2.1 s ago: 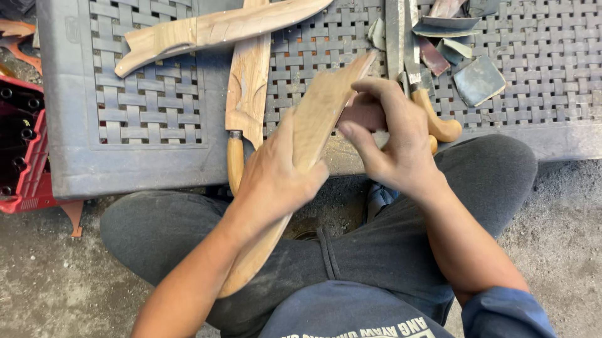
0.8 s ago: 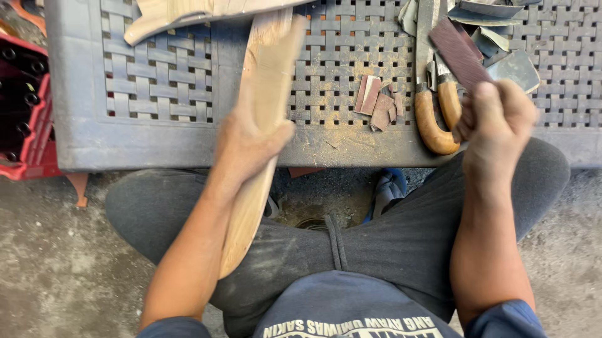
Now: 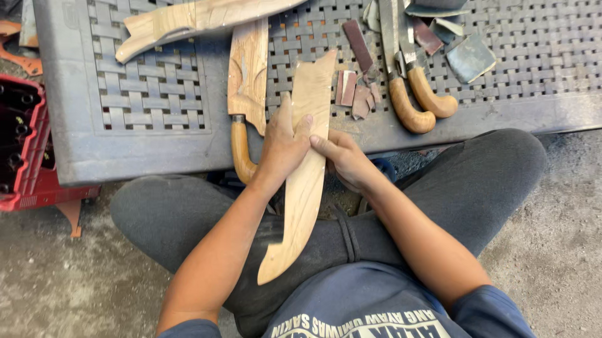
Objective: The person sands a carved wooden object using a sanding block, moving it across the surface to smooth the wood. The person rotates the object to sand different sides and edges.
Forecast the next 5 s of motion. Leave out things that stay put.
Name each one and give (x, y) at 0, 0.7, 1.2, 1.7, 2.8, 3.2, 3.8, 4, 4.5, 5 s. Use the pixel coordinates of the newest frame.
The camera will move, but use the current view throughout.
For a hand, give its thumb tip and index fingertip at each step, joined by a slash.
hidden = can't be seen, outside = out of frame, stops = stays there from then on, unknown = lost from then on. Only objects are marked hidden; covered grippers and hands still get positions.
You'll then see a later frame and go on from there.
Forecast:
carved wooden knife sheath: (304, 169) (238, 122) (192, 107) (181, 119) (187, 137) (178, 129) (191, 124) (184, 123) (190, 132) (188, 126)
left hand: (308, 115)/(292, 93) (248, 117)/(232, 110) (204, 95)/(209, 103) (194, 113)/(192, 119) (202, 130)/(179, 130) (191, 140)/(167, 131) (188, 123)/(167, 118) (192, 126)/(172, 121) (205, 133)/(185, 131) (203, 133)/(186, 131)
right hand: (315, 133)/(307, 135) (327, 92)/(316, 111) (351, 84)/(354, 71) (266, 73)/(257, 60) (269, 82)/(255, 49) (282, 84)/(274, 56) (274, 103)/(259, 67) (278, 81)/(270, 51) (260, 101)/(236, 70) (268, 78)/(257, 55)

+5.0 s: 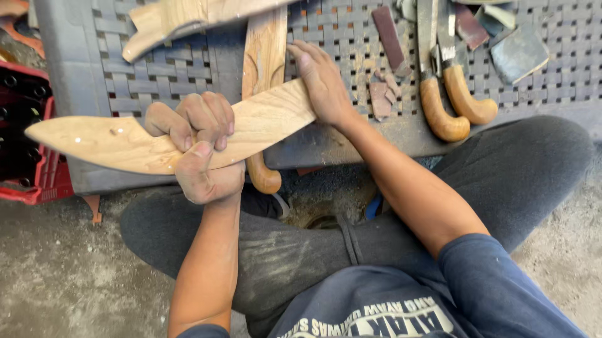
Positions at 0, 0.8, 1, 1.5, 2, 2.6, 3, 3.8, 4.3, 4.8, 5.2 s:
carved wooden knife sheath: (188, 141) (190, 140) (192, 144) (184, 128) (188, 131) (192, 124) (185, 127) (215, 140) (215, 153) (221, 145) (213, 149)
left hand: (205, 149)/(187, 145) (208, 142)/(187, 139) (208, 146)/(190, 142) (191, 134)/(176, 131) (196, 133)/(179, 129) (189, 115)/(167, 116) (187, 126)/(170, 122) (236, 147)/(216, 145) (236, 155)/(212, 151) (239, 152)/(216, 146) (235, 159)/(209, 152)
right hand: (279, 72)/(266, 44) (274, 63)/(265, 52) (280, 60)/(262, 32) (277, 72)/(270, 28) (251, 110)/(234, 70) (299, 69)/(298, 36) (289, 79)/(284, 41) (281, 76)/(256, 50) (287, 73)/(282, 69) (290, 66)/(274, 48) (280, 87)/(252, 66)

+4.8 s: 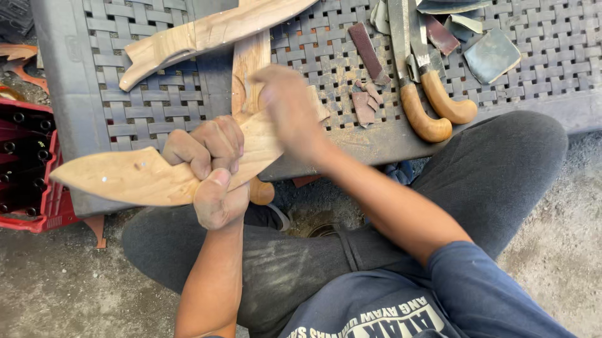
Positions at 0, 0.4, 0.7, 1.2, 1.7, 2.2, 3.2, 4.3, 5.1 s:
carved wooden knife sheath: (207, 167) (199, 171) (195, 169) (201, 172) (203, 169) (210, 168) (210, 166) (195, 150) (202, 160)
left hand: (223, 172)/(202, 169) (220, 179)/(196, 175) (216, 173)/(194, 171) (223, 177)/(200, 173) (217, 173)/(194, 165) (221, 169)/(204, 168) (230, 171)/(205, 168) (198, 151)/(181, 150) (217, 163)/(196, 159)
right hand: (270, 89)/(255, 74) (261, 109)/(234, 93) (261, 93)/(245, 86) (267, 94)/(250, 98) (274, 83)/(273, 105) (257, 110)/(257, 118) (275, 89)/(264, 100) (292, 82)/(282, 67) (287, 80)/(271, 73)

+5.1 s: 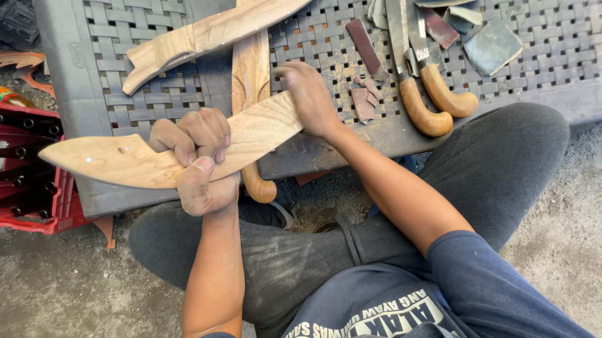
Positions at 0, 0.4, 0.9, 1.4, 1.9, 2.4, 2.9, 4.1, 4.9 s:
carved wooden knife sheath: (193, 158) (194, 157) (221, 154) (258, 54) (273, 77) (326, 129) (312, 154) (309, 148) (296, 206)
left hand: (208, 160)/(188, 157) (209, 164)/(187, 161) (254, 159)/(230, 155) (310, 112)/(269, 48) (302, 126)/(303, 93) (318, 184)/(336, 164) (314, 183)/(325, 167) (306, 183)/(324, 162) (316, 171)/(318, 150)
right hand: (280, 77)/(265, 72) (276, 76)/(260, 74) (294, 68)/(273, 75) (331, 51)/(320, 84) (370, 40)/(353, 74) (301, 45)/(295, 25) (295, 78)/(285, 75) (314, 57)/(310, 74) (296, 80)/(303, 98)

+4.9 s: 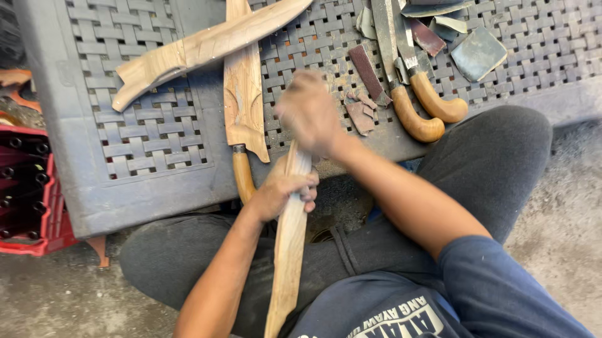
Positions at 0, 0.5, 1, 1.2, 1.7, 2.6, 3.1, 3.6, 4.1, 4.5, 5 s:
carved wooden knife sheath: (293, 216) (295, 214) (301, 207) (295, 207) (302, 204) (299, 207) (295, 212) (293, 211) (295, 211) (288, 208) (289, 213)
small reddish-brown sanding block: hidden hidden hidden hidden hidden hidden hidden hidden hidden (395, 54) (381, 61)
left hand: (311, 181)/(313, 160) (314, 187)/(320, 165) (317, 190)/(322, 168) (306, 192)/(320, 166) (308, 195)/(325, 166) (307, 196)/(322, 168) (309, 190)/(321, 166) (305, 195)/(322, 167) (311, 191)/(320, 168) (312, 165)/(301, 145) (310, 185)/(302, 157)
right hand: (288, 94)/(295, 111) (303, 86)/(307, 109) (299, 90)/(306, 106) (299, 105)/(308, 117) (307, 85)/(307, 102) (308, 92)/(315, 108) (297, 111)/(309, 116) (297, 110)/(309, 118) (315, 76)/(325, 93) (406, 20)/(390, 57) (276, 119)/(287, 123)

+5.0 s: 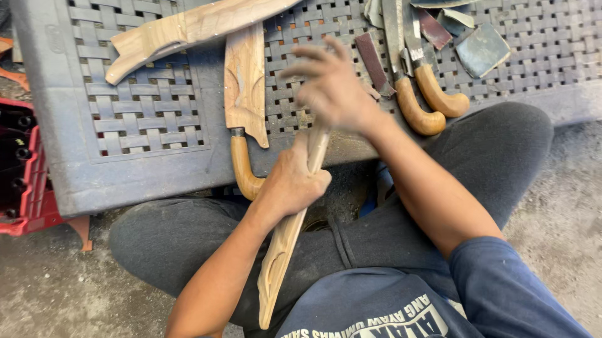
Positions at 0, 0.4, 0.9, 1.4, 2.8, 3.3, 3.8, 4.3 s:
carved wooden knife sheath: (293, 207) (298, 207) (300, 205) (294, 195) (296, 191) (313, 165) (307, 147) (305, 151)
small reddish-brown sanding block: (400, 61) (389, 65) (376, 69) hidden hidden hidden hidden hidden
left hand: (317, 179)/(309, 150) (321, 182)/(316, 144) (327, 185)/(330, 156) (320, 161)/(306, 127) (315, 178)/(308, 152) (306, 146)/(338, 147) (324, 161)/(303, 110) (318, 161)/(314, 127)
right hand: (293, 108)/(300, 114) (322, 113)/(318, 119) (384, 48)/(376, 56) (324, 82)/(321, 87) (301, 92)/(292, 104) (366, 52)/(358, 77) (301, 78)/(305, 94) (298, 105)/(291, 110)

